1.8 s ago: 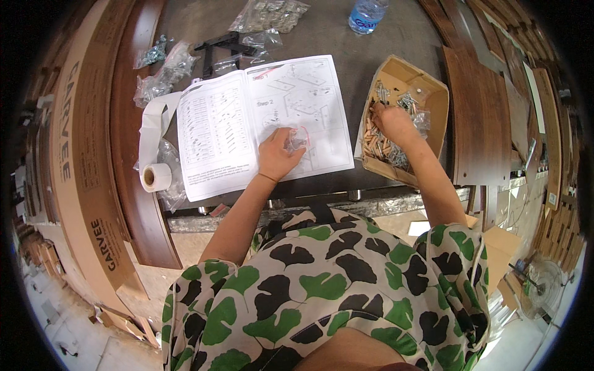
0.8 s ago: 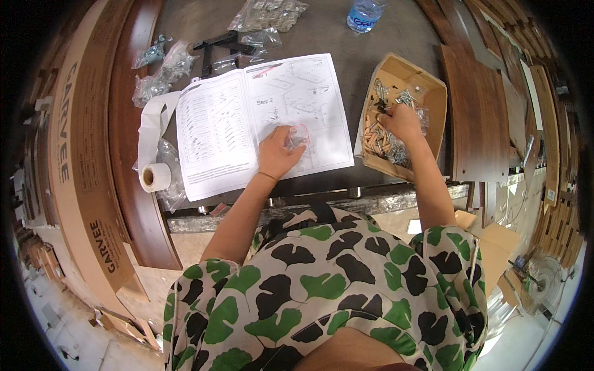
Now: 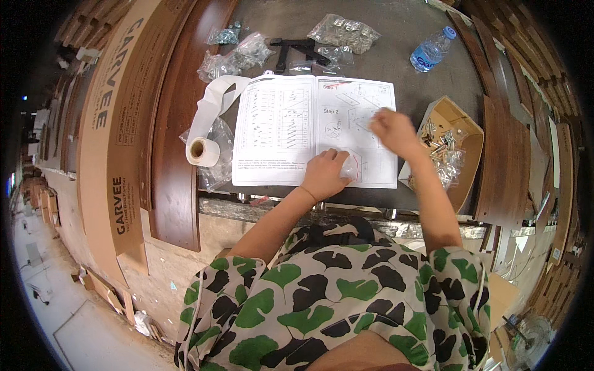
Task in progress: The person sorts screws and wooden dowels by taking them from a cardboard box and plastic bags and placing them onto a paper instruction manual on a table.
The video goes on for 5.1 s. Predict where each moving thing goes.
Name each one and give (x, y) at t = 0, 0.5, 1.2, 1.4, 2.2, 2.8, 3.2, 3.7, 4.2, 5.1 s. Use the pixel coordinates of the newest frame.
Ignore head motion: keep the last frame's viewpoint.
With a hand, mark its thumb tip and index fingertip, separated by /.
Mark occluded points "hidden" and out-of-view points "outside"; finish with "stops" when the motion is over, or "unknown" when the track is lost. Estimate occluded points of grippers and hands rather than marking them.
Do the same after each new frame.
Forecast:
small clear zip bag with red strip: (351, 167) (311, 135) (332, 140) (337, 134) stops
bunch of wooden dowels: hidden hidden hidden hidden hidden hidden (435, 149) (380, 151) (384, 158) (405, 171)
left hand: (349, 176)/(344, 153) (319, 146)/(307, 124) (344, 162)/(322, 116) (343, 160)/(320, 118) (348, 162)/(336, 126) (387, 148)/(388, 145) (427, 136)/(434, 150) (380, 131)/(388, 142) (384, 135)/(394, 148) (404, 146)/(418, 158)
right hand: (375, 123)/(379, 123) (348, 121)/(354, 119) (337, 126)/(344, 127) (335, 115)/(343, 121) (428, 165)/(427, 158) (417, 173)/(419, 169) (438, 152)/(436, 150) (423, 149)/(425, 140) (409, 158)/(413, 154) (429, 151)/(430, 152)

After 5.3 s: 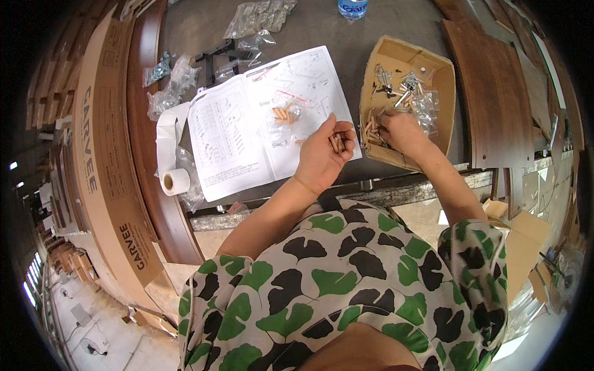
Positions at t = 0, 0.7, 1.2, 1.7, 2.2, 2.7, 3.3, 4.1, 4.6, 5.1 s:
bunch of wooden dowels: (337, 143) (339, 141) (338, 139) (331, 139) (343, 136) (323, 142) (340, 138) hidden hidden hidden
left hand: (331, 117)/(349, 128) (332, 114)/(352, 125) (330, 118)/(346, 128) (323, 117)/(339, 127) (331, 112)/(351, 120) (320, 118)/(332, 130) (331, 113)/(351, 122) (325, 139)/(311, 143) (319, 67)/(304, 77) (312, 73)/(300, 74)
right hand: (386, 128)/(386, 123) (389, 119)/(387, 110) (372, 114)/(378, 106) (375, 114)/(382, 109) (378, 113)/(381, 111) (372, 138)/(371, 129) (390, 115)/(389, 112) (390, 112)/(389, 112) (406, 117)/(402, 118) (392, 121)/(393, 120)

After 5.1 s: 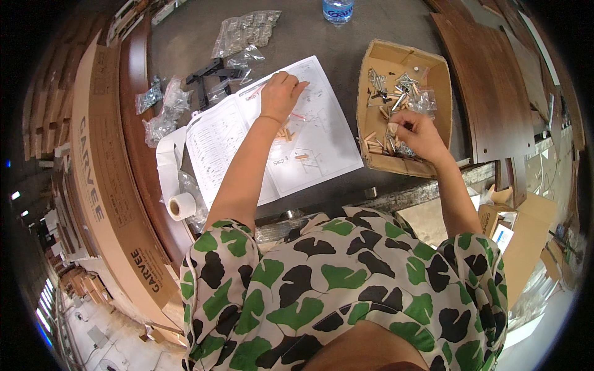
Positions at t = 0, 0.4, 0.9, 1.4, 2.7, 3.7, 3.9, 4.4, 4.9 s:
bunch of wooden dowels: hidden hidden hidden hidden (332, 142) (339, 149) (340, 149) (350, 148) (346, 153)
left hand: (305, 84)/(294, 87) (304, 87)/(295, 84) (290, 101)/(297, 101) (352, 99)/(373, 101) (326, 118)/(340, 127) (330, 121)/(347, 134) (332, 121)/(349, 135) (342, 120)/(362, 130) (340, 124)/(355, 138)
right hand: (391, 127)/(391, 125) (375, 142)/(370, 132) (379, 148)/(380, 140) (385, 117)/(384, 115) (384, 139)/(386, 133) (382, 141)/(385, 135) (384, 141)/(386, 136) (392, 119)/(392, 116) (396, 135)/(385, 127)

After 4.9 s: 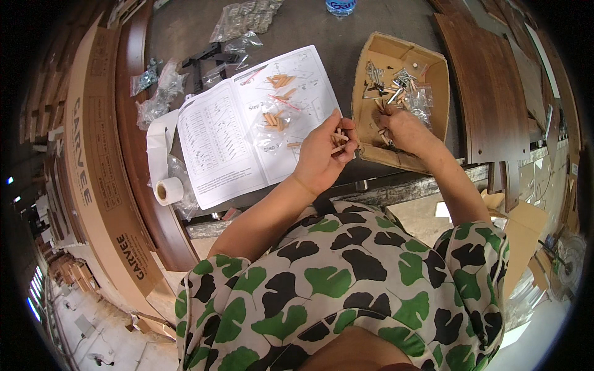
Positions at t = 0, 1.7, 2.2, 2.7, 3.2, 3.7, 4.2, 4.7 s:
bunch of wooden dowels: (339, 142) (339, 137) (339, 138) hidden hidden hidden (247, 95) (247, 95)
left hand: (334, 113)/(349, 127) (334, 109)/(344, 126) (330, 110)/(350, 122) (266, 88)/(278, 106) (265, 89)/(259, 89) (264, 90)/(255, 81) (328, 91)/(323, 83) (370, 91)/(388, 99)
right hand: (391, 129)/(380, 121) (412, 85)/(415, 79) (390, 97)/(386, 91) (373, 116)/(369, 113) (418, 110)/(419, 108) (388, 112)/(388, 106) (390, 120)/(386, 114) (406, 100)/(401, 91)

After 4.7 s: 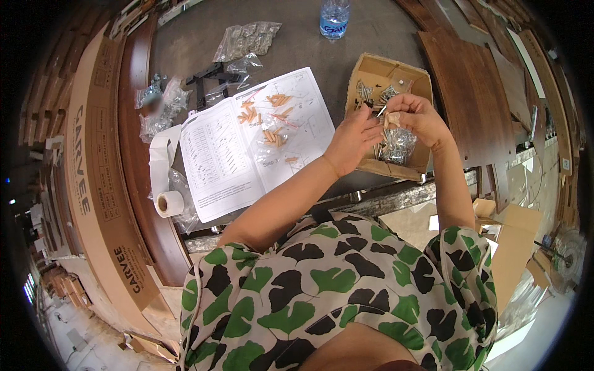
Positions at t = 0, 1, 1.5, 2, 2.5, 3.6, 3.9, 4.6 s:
bunch of wooden dowels: hidden (345, 147) (345, 148) (354, 146) (352, 149) (353, 147) (359, 141) (337, 148)
left hand: (361, 107)/(377, 114) (341, 125)/(355, 136) (341, 125)/(354, 138) (349, 124)/(366, 135) (349, 128)/(360, 139) (348, 126)/(361, 137) (354, 121)/(369, 130) (332, 127)/(344, 138)
right hand: (394, 113)/(389, 106) (375, 114)/(376, 109) (377, 121)/(375, 118) (398, 109)/(399, 105) (389, 121)/(386, 114) (398, 98)/(390, 98) (389, 108)/(387, 102) (396, 105)/(399, 104)

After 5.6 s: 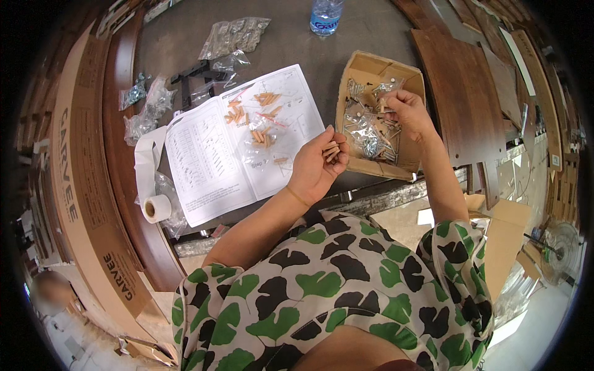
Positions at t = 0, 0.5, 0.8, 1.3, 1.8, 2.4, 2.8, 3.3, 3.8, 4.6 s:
bunch of wooden dowels: (330, 151) (350, 175) (346, 169) (351, 152) (337, 158) (326, 158) (327, 166) (338, 195) (338, 186) hidden
left hand: (327, 129)/(338, 141) (351, 156)/(360, 169) (341, 147)/(361, 157) (338, 127)/(366, 133) (329, 135)/(348, 143) (317, 134)/(335, 143) (318, 142)/(336, 152) (335, 170)/(351, 181) (331, 165)/(349, 174) (256, 146)/(252, 148)
right hand: (385, 98)/(382, 100) (392, 125)/(393, 122) (387, 118)/(391, 115) (372, 138)/(369, 143) (389, 134)/(387, 131) (389, 146)/(387, 141) (392, 149)/(390, 143) (388, 127)/(385, 122) (387, 121)/(387, 117) (381, 135)/(379, 137)

